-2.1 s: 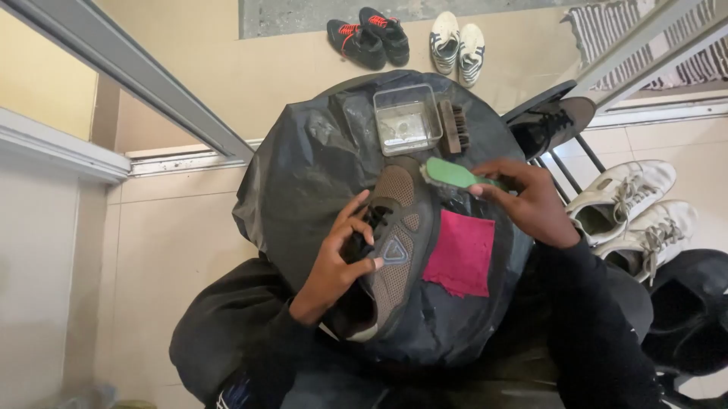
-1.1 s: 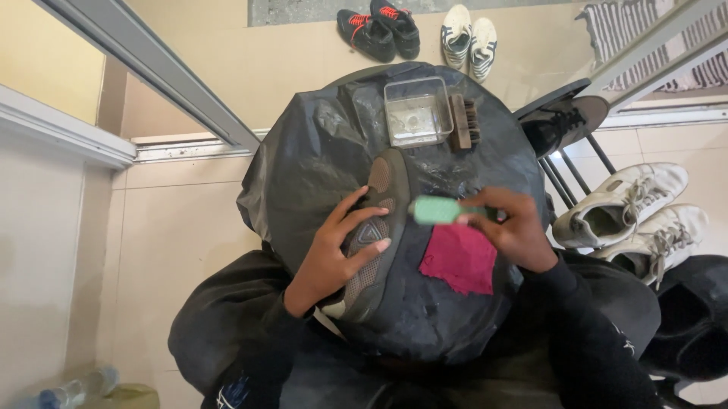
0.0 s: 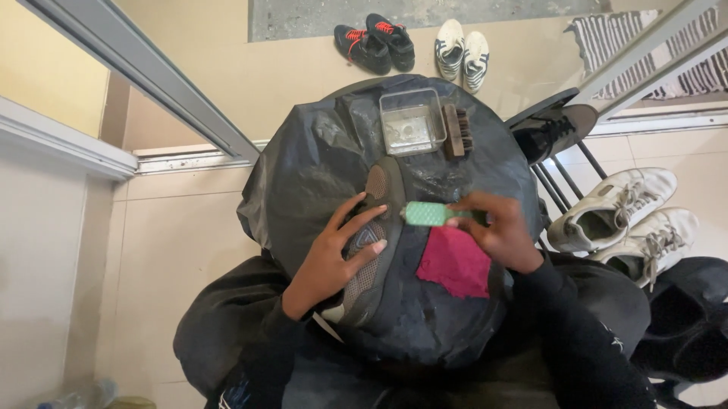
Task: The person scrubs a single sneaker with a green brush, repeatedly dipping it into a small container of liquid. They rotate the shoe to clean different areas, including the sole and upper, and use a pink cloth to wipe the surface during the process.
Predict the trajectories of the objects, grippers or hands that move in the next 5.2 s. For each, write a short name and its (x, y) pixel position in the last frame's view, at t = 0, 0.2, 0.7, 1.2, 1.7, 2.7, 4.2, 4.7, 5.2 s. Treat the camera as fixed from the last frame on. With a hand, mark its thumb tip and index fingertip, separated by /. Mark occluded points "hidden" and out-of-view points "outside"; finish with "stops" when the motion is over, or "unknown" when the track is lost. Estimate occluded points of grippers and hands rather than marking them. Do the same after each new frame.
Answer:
green scrub brush: (439, 215) (426, 252) (431, 245) (433, 221) (428, 228) (428, 246) (419, 262) (423, 244) (428, 209)
right hand: (445, 223)/(448, 214) (431, 257)/(431, 246) (439, 248)/(438, 240) (438, 228)/(441, 219) (438, 232)/(440, 226) (436, 250)/(439, 245) (422, 259)/(426, 254) (441, 243)/(435, 245) (440, 221)/(442, 209)

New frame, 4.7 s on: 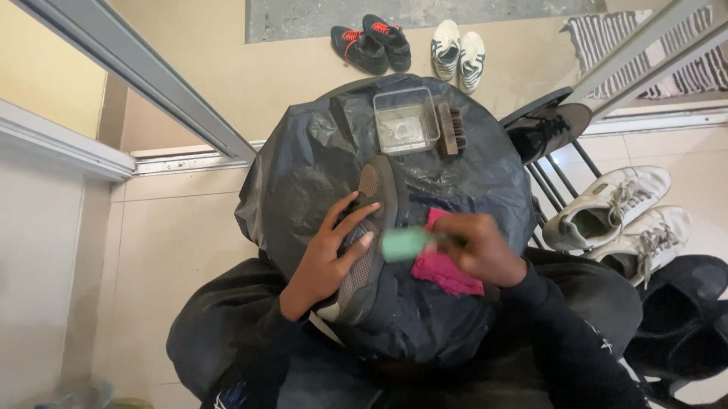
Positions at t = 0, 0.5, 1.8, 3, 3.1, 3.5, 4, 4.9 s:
green scrub brush: (416, 242) (421, 208) (415, 244) (412, 255) (416, 240) (418, 227) (429, 146) (426, 159)
left hand: (371, 235)/(379, 204) (369, 236)/(377, 203) (370, 238)/(369, 198) (373, 244)/(373, 205) (374, 244)/(374, 207) (375, 243)/(373, 203) (372, 236)/(372, 199) (362, 235)/(362, 199)
right hand: (434, 241)/(428, 244) (433, 219)/(435, 208) (423, 250)/(424, 240) (420, 267)/(431, 261) (424, 253)/(435, 246) (425, 244)/(424, 221) (433, 166)/(430, 143) (423, 173)/(420, 143)

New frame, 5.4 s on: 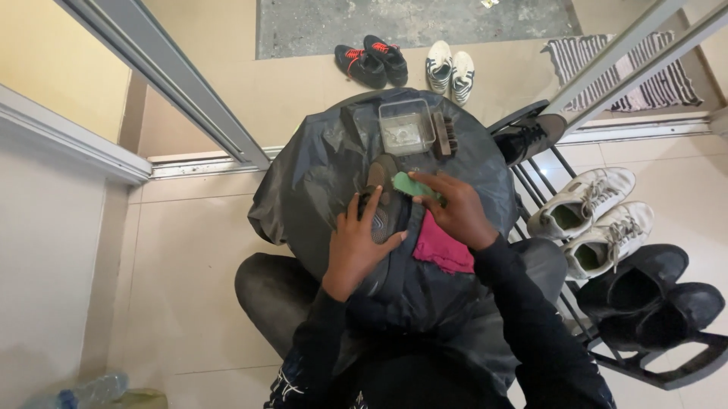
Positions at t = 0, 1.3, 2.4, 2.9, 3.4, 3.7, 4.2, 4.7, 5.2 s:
green scrub brush: (416, 189) (403, 174) (405, 230) (401, 240) (410, 221) (412, 222) (411, 245) (416, 221) (416, 219)
left hand: (408, 232)/(378, 184) (401, 239)/(371, 184) (403, 241)/(374, 185) (373, 219)/(372, 187) (378, 214)/(377, 188) stops
right hand: (414, 201)/(415, 183) (409, 186)/(402, 171) (410, 240)/(401, 224) (409, 246)/(395, 236) (420, 232)/(411, 218) (416, 237)/(413, 221) (410, 256)/(404, 238) (418, 233)/(415, 217) (424, 226)/(416, 216)

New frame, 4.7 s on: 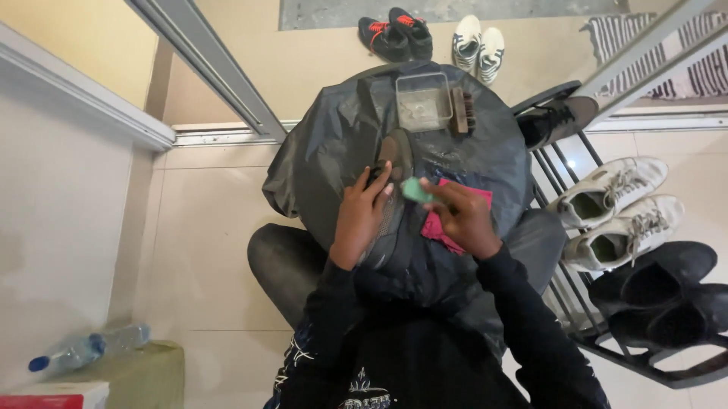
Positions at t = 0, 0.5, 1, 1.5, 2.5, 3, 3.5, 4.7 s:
green scrub brush: (423, 194) (423, 192) (417, 209) (414, 215) (421, 208) (409, 253) (409, 268) (421, 201)
left hand: (389, 185)/(390, 161) (387, 186)/(389, 161) (389, 188)/(389, 162) (382, 192)/(389, 161) (379, 190)/(386, 163) (380, 190)/(386, 163) (397, 195)/(383, 163) (420, 226)/(382, 159)
right hand: (424, 207)/(422, 190) (430, 199)/(423, 189) (421, 211)/(413, 204) (418, 220)/(406, 208) (423, 216)/(420, 203) (411, 266)/(410, 248) (412, 276)/(405, 264) (420, 211)/(417, 197)

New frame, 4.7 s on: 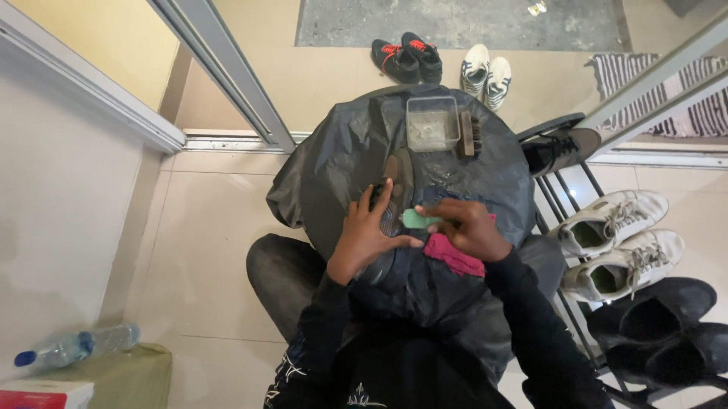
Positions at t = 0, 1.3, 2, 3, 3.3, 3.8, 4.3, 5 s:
green scrub brush: (424, 219) (425, 186) (420, 123) (421, 154) (423, 161) (417, 116) (422, 113) (422, 174)
left hand: (423, 244)/(388, 176) (421, 236)/(385, 175) (417, 235)/(378, 174) stops
right hand: (423, 229)/(421, 216) (419, 196)/(413, 177) (430, 124)/(435, 128) (423, 163)/(417, 154) (429, 166)/(420, 156) (420, 123)/(425, 117) (426, 121)/(429, 116) (427, 177)/(418, 171)

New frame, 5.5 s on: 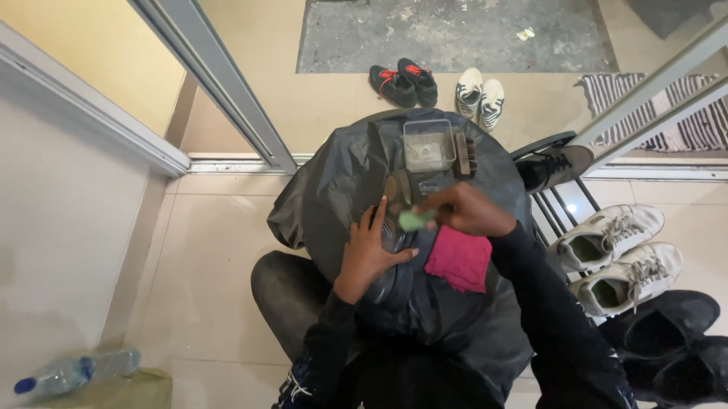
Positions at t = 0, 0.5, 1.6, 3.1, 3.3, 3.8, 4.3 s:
gray-brown mesh sneaker: (390, 236) (393, 240) (402, 250) (395, 251) stops
green scrub brush: (421, 218) (426, 228) (475, 243) (471, 238) (479, 231) (445, 267) (466, 246)
left hand: (419, 252)/(382, 195) (417, 253)/(385, 197) (397, 285)/(424, 228) (411, 284)/(420, 232) (410, 283)/(420, 232) stops
right hand: (423, 223)/(415, 214) (427, 237)/(421, 224) (473, 257)/(475, 238) (472, 250)/(469, 233) (478, 243)/(477, 229) (451, 278)/(444, 263) (473, 261)/(467, 244)

